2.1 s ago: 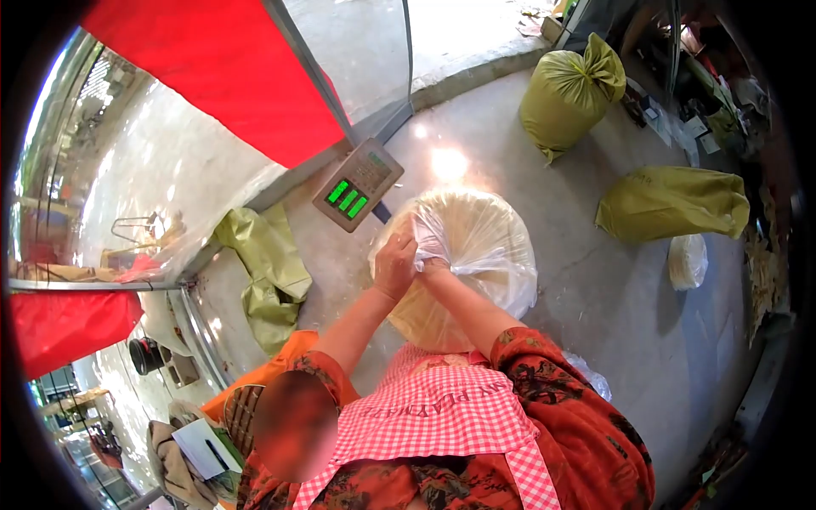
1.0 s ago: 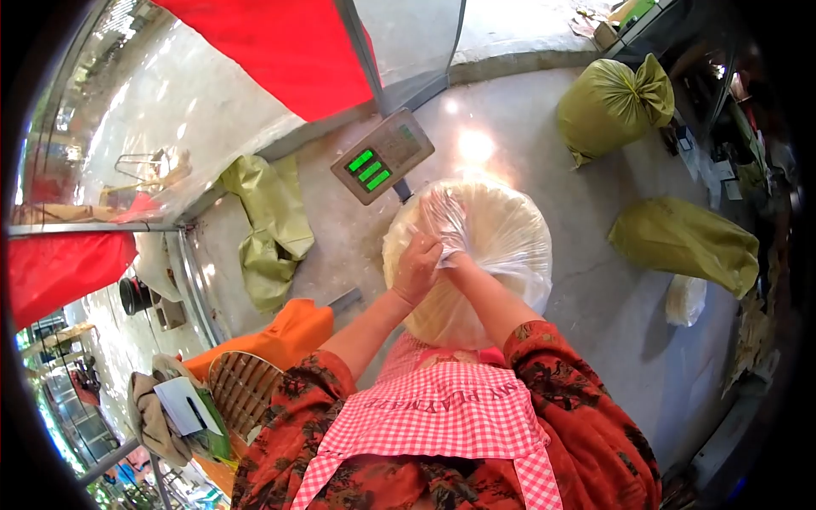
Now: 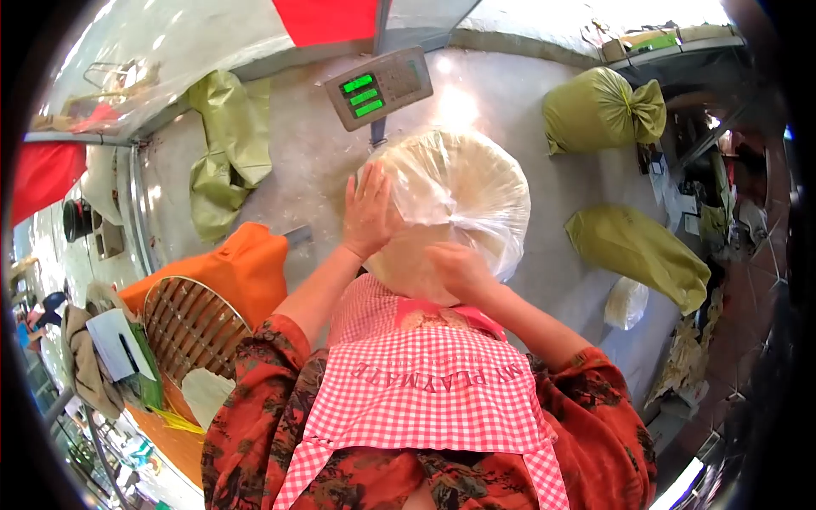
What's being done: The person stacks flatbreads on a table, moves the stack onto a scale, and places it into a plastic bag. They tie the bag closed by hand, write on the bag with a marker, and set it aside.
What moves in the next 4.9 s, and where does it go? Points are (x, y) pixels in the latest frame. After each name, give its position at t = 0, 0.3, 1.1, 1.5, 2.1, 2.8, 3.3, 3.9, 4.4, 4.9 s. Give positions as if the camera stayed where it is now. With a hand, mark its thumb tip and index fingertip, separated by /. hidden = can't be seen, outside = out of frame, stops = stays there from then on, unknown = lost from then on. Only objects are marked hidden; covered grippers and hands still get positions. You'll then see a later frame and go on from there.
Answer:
clear plastic bag of flatbreads: (446, 214) (432, 219) (411, 211) (414, 203) (421, 196) (425, 203) (427, 201) stops
left hand: (404, 210)/(387, 168) (423, 203)/(410, 162) (476, 262)/(470, 233) (476, 263)/(484, 253) (489, 259)/(490, 255) (447, 232)/(432, 229) (439, 218)/(435, 224) (439, 216)/(436, 223) (447, 218)/(442, 223) (429, 211)/(429, 197)
right hand: (441, 253)/(432, 245) (515, 196)/(522, 170) (537, 254)/(544, 233) (531, 239)/(532, 242) (487, 256)/(487, 260) (472, 192)/(459, 184) (463, 179)/(460, 175) (435, 198)/(433, 196) (441, 213)/(438, 213) (437, 212)/(433, 212)

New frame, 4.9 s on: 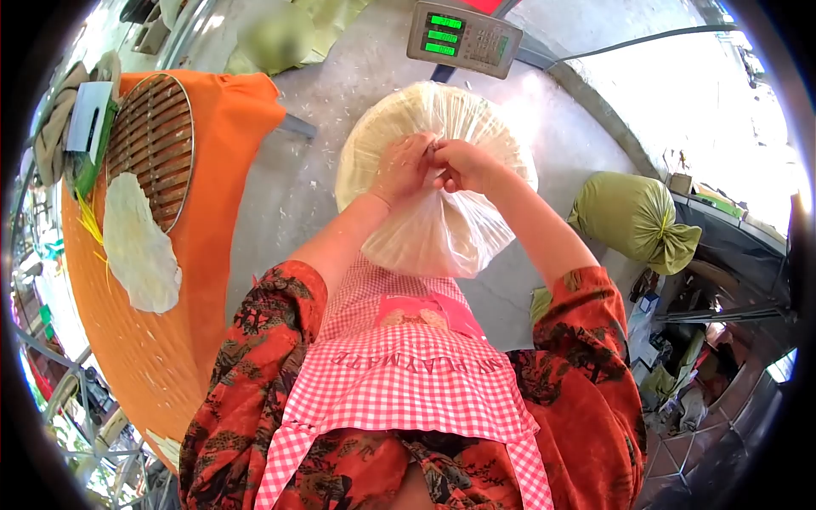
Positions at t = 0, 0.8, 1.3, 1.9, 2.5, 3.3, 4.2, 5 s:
clear plastic bag of flatbreads: (436, 177) (453, 174) (471, 168) (442, 158) stops
black marker: (92, 129) (92, 129) (92, 129) (91, 135) (88, 137) (296, 340) (382, 204) (388, 173)
left hand: (426, 156)/(435, 142) (435, 163)/(435, 145) (233, 217)/(218, 191) (126, 310)/(122, 312) (127, 311)/(123, 312) (266, 363)/(253, 358) (281, 375)/(279, 378) (286, 361)/(281, 362)
right hand: (433, 161)/(429, 158) (471, 260)/(486, 252) (421, 221)/(436, 202) (79, 146)/(76, 144) (75, 150)/(74, 148) (321, 353)/(318, 342) (387, 226)/(394, 222) (384, 193)/(393, 189)

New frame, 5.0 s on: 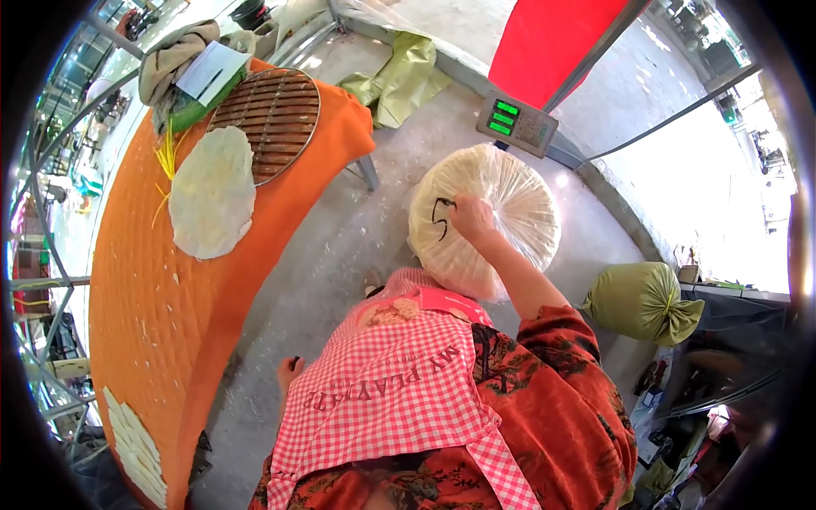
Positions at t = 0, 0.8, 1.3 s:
black marker: (453, 204) (284, 291) (334, 274)
left hand: (301, 360)/(295, 360) (300, 300)/(296, 282) (303, 298)/(289, 275)
right hand: (454, 206)/(459, 208) (342, 285)/(328, 273) (359, 271)/(361, 264)

